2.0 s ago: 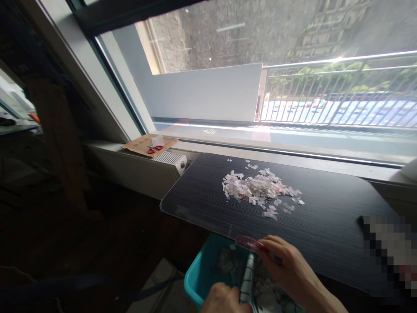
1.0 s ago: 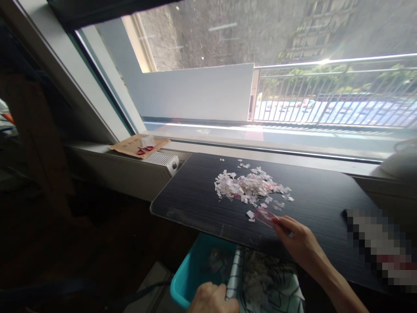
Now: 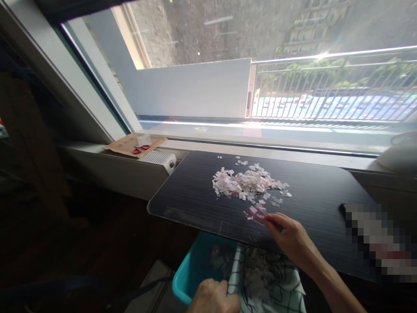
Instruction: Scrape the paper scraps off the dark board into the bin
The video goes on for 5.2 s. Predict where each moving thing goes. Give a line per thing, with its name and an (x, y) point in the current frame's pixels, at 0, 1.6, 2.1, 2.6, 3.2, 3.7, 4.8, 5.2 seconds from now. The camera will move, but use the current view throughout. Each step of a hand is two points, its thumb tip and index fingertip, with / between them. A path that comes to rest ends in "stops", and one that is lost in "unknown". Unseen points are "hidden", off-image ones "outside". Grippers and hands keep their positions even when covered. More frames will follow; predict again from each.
translucent pink plastic scraper: (260, 217) (268, 227) (276, 244) (254, 221) (241, 228) (267, 212) (263, 218) (266, 218)
teal bin with checkered cloth: (230, 276) hidden (223, 271) (234, 272) (236, 271) (233, 272) (221, 270) (220, 271)
right hand: (267, 221)/(263, 223) (280, 231)/(275, 236) (287, 246)/(287, 259) (263, 224)/(257, 226) (250, 233)/(247, 240) (275, 219)/(270, 218) (272, 222)/(267, 223) (274, 223)/(269, 223)

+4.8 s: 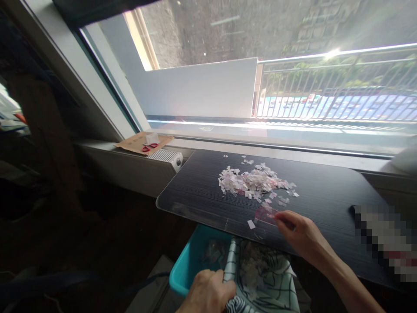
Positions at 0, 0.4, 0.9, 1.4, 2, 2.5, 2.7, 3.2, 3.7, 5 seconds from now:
translucent pink plastic scraper: (269, 217) (272, 216) (268, 240) (275, 217) (260, 226) (258, 235) (275, 217) (275, 212) (272, 213) (275, 210)
teal bin with checkered cloth: (227, 265) (226, 266) (218, 266) (238, 269) (248, 272) stops
left hand: (227, 305)/(226, 303) (226, 305)/(223, 304) (215, 305)/(217, 305) (238, 309)/(233, 309) (249, 309)/(245, 307) (250, 310)/(245, 306) (249, 307)/(246, 305) (246, 308)/(241, 307) (246, 308)/(241, 306) (249, 307)/(244, 305)
right hand: (278, 221)/(274, 222) (281, 221)/(275, 222) (278, 241)/(277, 251) (283, 223)/(276, 223) (269, 232)/(265, 238) (269, 239)/(266, 247) (285, 225)/(280, 225) (283, 218)/(278, 219) (278, 220)/(273, 220) (283, 217)/(277, 217)

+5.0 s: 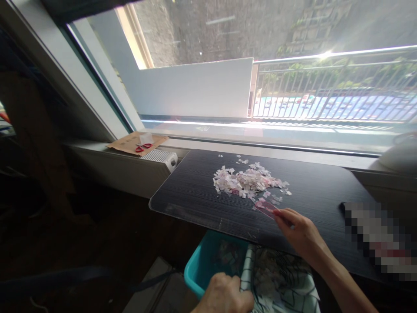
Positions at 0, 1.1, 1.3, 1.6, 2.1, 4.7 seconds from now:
translucent pink plastic scraper: (268, 210) (247, 236) (258, 224) (250, 234) (246, 240) (274, 217)
teal bin with checkered cloth: (241, 270) (242, 271) (242, 270) (242, 271) (239, 271) (225, 267)
left hand: (244, 307)/(238, 305) (244, 311)/(240, 306) (245, 309)/(241, 305) (243, 311)/(239, 307) (242, 309)/(237, 304) (229, 300)/(223, 302)
right hand: (276, 216)/(270, 216) (257, 238)/(254, 246) (265, 231)/(261, 235) (262, 237)/(258, 244) (257, 241)/(254, 251) (285, 224)/(278, 227)

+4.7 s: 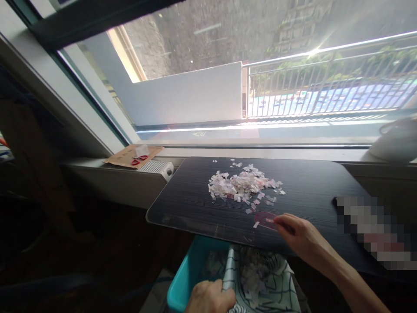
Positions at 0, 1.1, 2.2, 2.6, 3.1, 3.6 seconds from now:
translucent pink plastic scraper: (268, 219) (264, 212) (258, 212) (252, 213) (246, 215) (243, 215)
left hand: (230, 308)/(224, 311) outside/(227, 310) (234, 311)/(230, 312) outside outside/(234, 311) outside/(235, 311)
right hand: (279, 225)/(273, 228) (273, 219)/(266, 218) (265, 218)/(260, 218) (258, 216)/(254, 214) (253, 218)/(249, 216) (249, 219)/(245, 217)

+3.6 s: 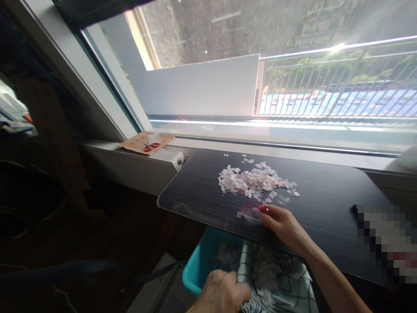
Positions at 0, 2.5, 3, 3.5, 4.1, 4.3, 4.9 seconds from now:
translucent pink plastic scraper: (253, 211) (275, 211) (279, 203) (273, 209) (273, 214) (265, 224) (260, 225)
teal bin with checkered cloth: (238, 267) hidden hidden (231, 267) (251, 272) stops
right hand: (260, 215)/(255, 213) (284, 214)/(277, 212) (286, 209)/(279, 206) (282, 214)/(275, 214) (280, 220)/(273, 218) (277, 228)/(269, 228) (270, 231)/(262, 231)

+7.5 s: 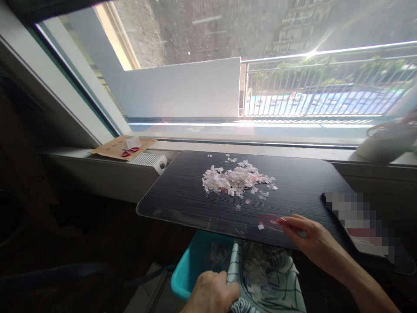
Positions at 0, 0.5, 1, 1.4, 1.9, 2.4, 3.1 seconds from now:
translucent pink plastic scraper: (273, 222) (283, 239) (289, 245) (252, 208) (244, 209) (249, 214) (241, 214)
teal bin with checkered cloth: (229, 269) (230, 269) (231, 269) (234, 268) stops
left hand: (231, 300)/(229, 300) (234, 312)/(230, 303) (234, 312)/(232, 304) (239, 304)/(233, 298) (241, 301)/(236, 294) unknown
right hand: (283, 226)/(277, 228) (293, 241)/(287, 244) (298, 251)/(293, 254) (260, 213)/(252, 212) (253, 211)/(247, 213) (257, 216)/(252, 219) (249, 219)/(243, 222)

